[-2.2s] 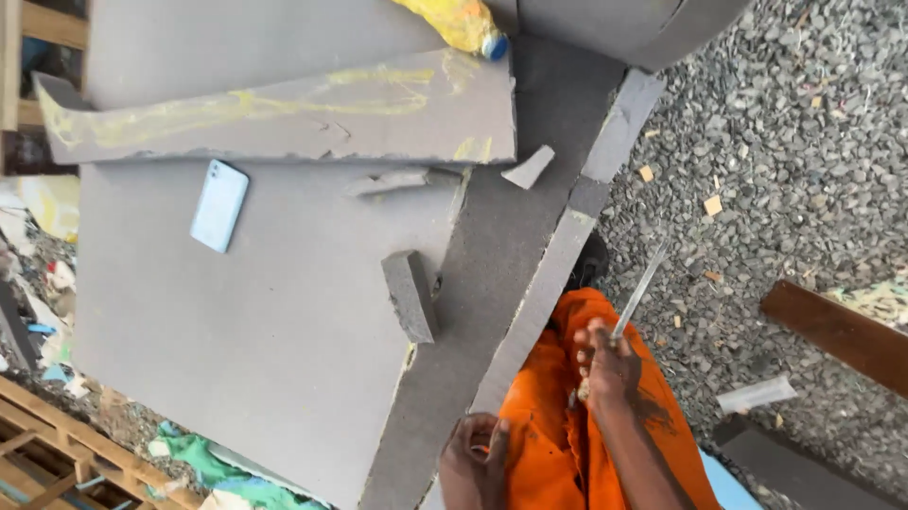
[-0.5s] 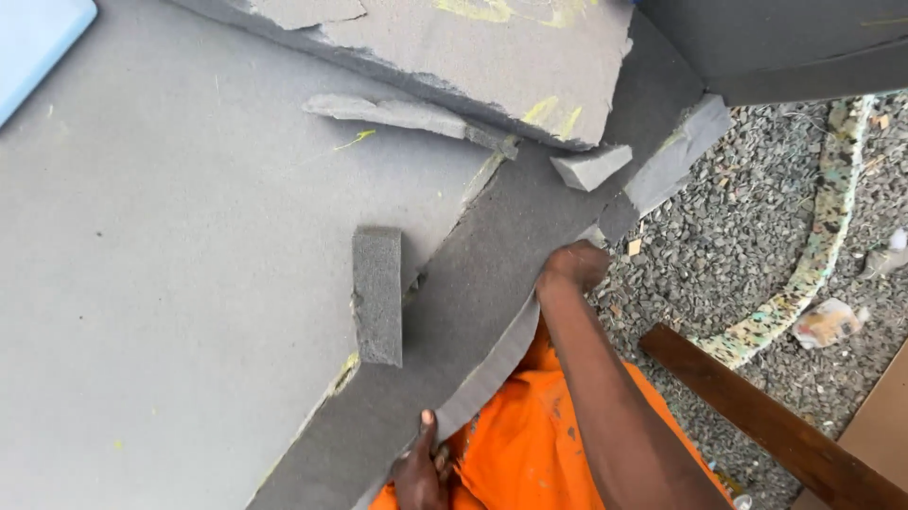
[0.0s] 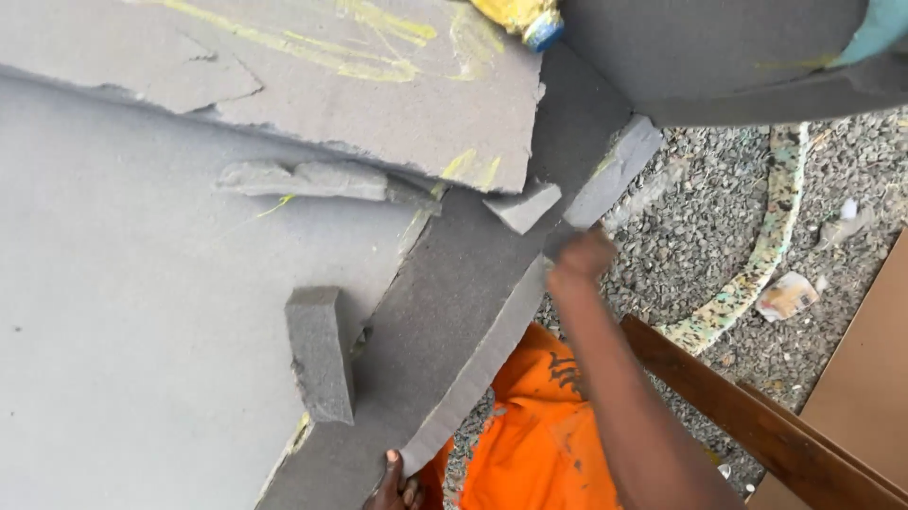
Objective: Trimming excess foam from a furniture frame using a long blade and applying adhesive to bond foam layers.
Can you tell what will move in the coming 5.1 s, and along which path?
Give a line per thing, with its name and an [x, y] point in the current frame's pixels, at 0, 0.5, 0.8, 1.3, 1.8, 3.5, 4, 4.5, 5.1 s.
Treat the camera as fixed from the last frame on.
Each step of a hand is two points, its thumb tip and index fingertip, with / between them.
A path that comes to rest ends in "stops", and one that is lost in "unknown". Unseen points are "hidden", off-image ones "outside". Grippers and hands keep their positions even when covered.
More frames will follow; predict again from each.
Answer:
long metal blade: hidden hidden hidden [653, 297] hidden hidden hidden outside outside
left hand: [392, 441]/[402, 482] [394, 433]/[410, 458] [408, 438]/[420, 473] [414, 433]/[431, 447] outside outside outside outside outside/[322, 507]
right hand: [590, 258]/[599, 238] [637, 207]/[657, 198] [671, 188]/[687, 159] [628, 301]/[612, 313] [494, 384]/[483, 374] unknown

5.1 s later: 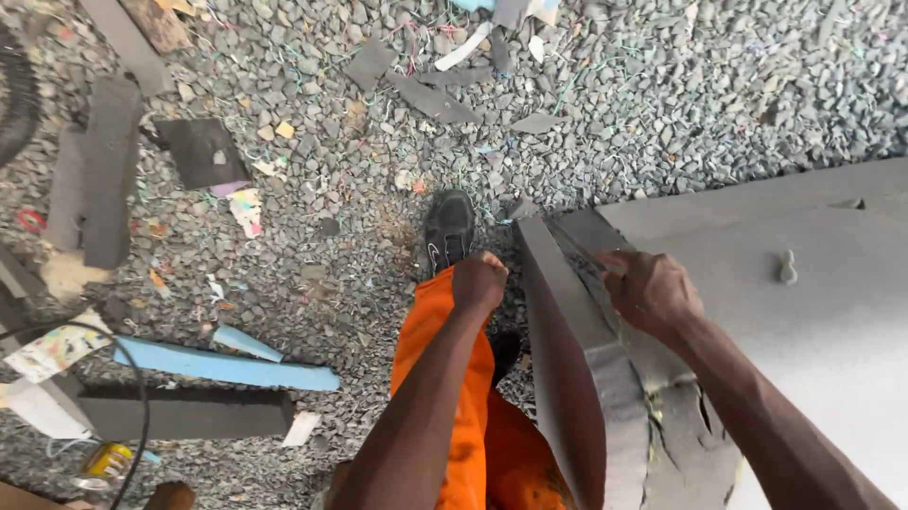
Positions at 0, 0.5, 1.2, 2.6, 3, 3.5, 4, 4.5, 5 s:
long metal blade: [575, 244] [564, 228] [542, 229] [533, 233] [532, 235] [530, 241] [544, 261] [571, 295] [608, 338]
long thin grey foam strip: hidden hidden [529, 236] [534, 244] [536, 243] [531, 242] [516, 245] [490, 246] [481, 249]
left hand: [501, 267]/[501, 267] [513, 156]/[504, 155] [514, 219]/[513, 231] [515, 224]/[518, 235] [515, 227]/[514, 238] [500, 218]/[497, 225] [467, 212]/[469, 213] [437, 199]/[439, 203] [396, 176]/[396, 175]
right hand: [617, 279]/[602, 264] [600, 251]/[591, 234] [574, 246]/[561, 238] [564, 249]/[551, 241] [561, 248]/[553, 240] [558, 247]/[544, 241] [570, 269]/[555, 259] [602, 307]/[588, 296] [643, 356]/[620, 332]

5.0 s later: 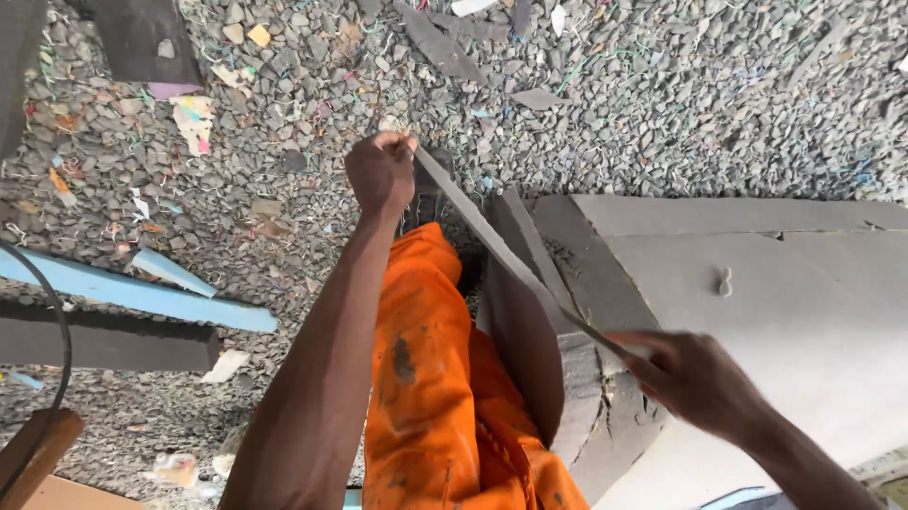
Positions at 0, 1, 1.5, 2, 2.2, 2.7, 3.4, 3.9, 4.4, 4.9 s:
long metal blade: [596, 337] [636, 444] [626, 464] [604, 481] [596, 474] [583, 497] outside outside outside outside
long thin grey foam strip: [482, 229] [472, 228] [483, 252] [522, 356] [532, 344] [514, 388] [460, 452] [436, 491] [472, 502] [533, 466]
left hand: [410, 137]/[408, 135] [377, 77]/[375, 78] [401, 78]/[373, 55] [585, 413]/[543, 410] [576, 416]/[562, 411] [536, 431]/[523, 429] [470, 460]/[462, 458] [431, 491]/[424, 483] outside/[446, 493] outside
right hand: [626, 358]/[606, 332] outside/[670, 465] outside/[655, 477] outside [607, 509]/outside outside outside outside outside outside

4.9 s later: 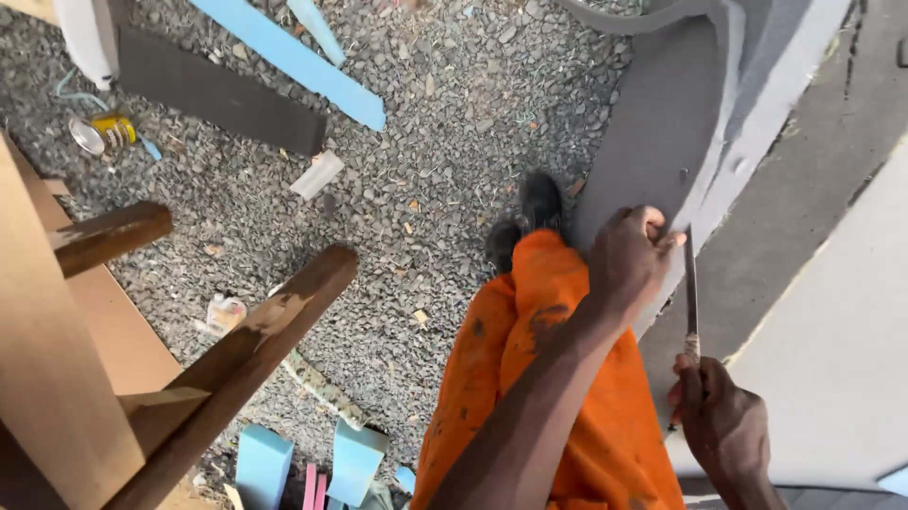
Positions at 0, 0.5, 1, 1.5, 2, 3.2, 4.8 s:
long metal blade: [691, 295] [680, 268] [657, 295] [635, 341] [627, 340] [589, 387] [562, 486]
long thin grey foam strip: [721, 85] [713, 129] [661, 187] [609, 208] [612, 241] [563, 348] hidden
left hand: [680, 236]/[664, 227] [671, 233]/[666, 233] [656, 231]/[646, 238] [612, 241]/[602, 244] [622, 327]/[601, 317] [552, 333]/[550, 332] unknown
right hand: [683, 362]/[676, 390] [689, 336]/[683, 307] [673, 370]/[664, 366] [637, 396]/[644, 417] [632, 373]/[634, 391] [597, 436]/[604, 457] outside

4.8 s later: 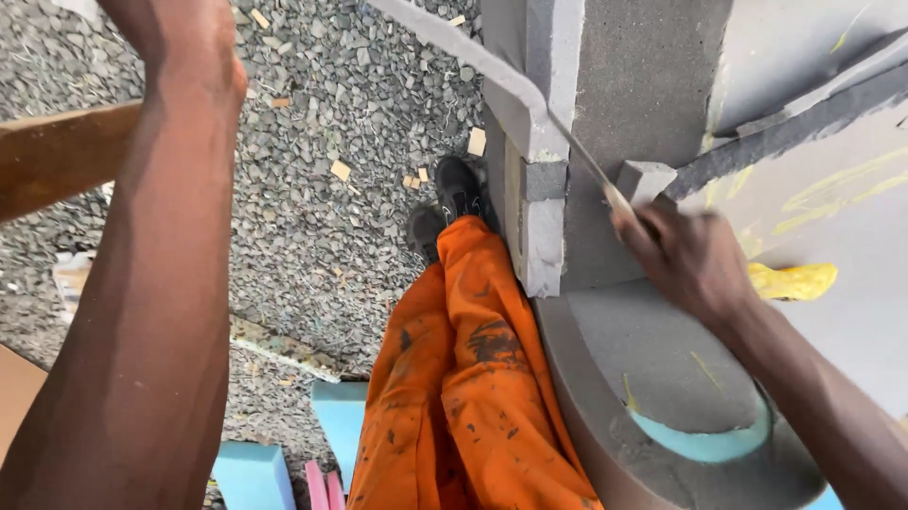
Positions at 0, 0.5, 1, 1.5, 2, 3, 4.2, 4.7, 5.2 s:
long metal blade: [582, 153] [588, 216] [582, 231] [550, 206] [567, 232] [571, 242] [531, 220] [570, 263] [569, 276]
small dark grey foam offcut: hidden hidden [519, 189] [516, 185] [514, 182] [499, 203] [497, 182] hidden hidden
small light grey foam sliver: hidden hidden hidden hidden hidden hidden [514, 237] [510, 219] [503, 231]
right hand: [617, 223]/[656, 259] [633, 273]/[662, 305] [631, 299]/[660, 324] [605, 284]/[622, 319] [620, 301]/[646, 328] [638, 319]/[641, 309] [595, 283]/[620, 297] [622, 324]/[653, 348] [626, 341]/[653, 370]

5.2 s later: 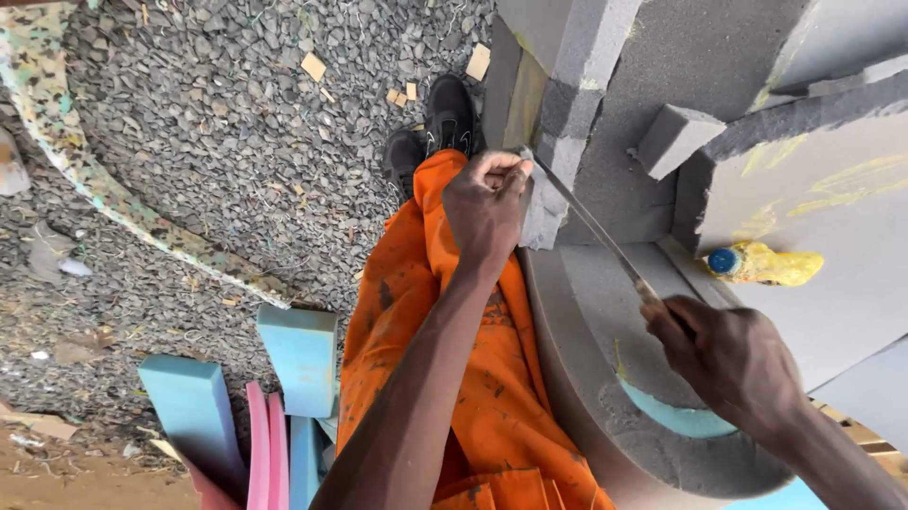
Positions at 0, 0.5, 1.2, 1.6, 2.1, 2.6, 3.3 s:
long metal blade: [593, 227] [573, 228] [555, 204] [535, 177] [564, 236] [535, 226] [571, 280]
small light grey foam sliver: [528, 163] [512, 174] [499, 178] [533, 207] [516, 207] [497, 220] [472, 226]
left hand: [525, 163]/[519, 161] [501, 172]/[497, 174] [487, 174]/[481, 173] [537, 199]/[522, 197] [511, 203]/[516, 198] [489, 208]/[492, 209] [454, 210]/[449, 210]
right hand: [646, 307]/[666, 339] [630, 309]/[656, 345] [612, 280]/[643, 313] [596, 256]/[625, 283] [622, 304]/[652, 334] [607, 292]/[647, 320] [654, 350]/[662, 354]

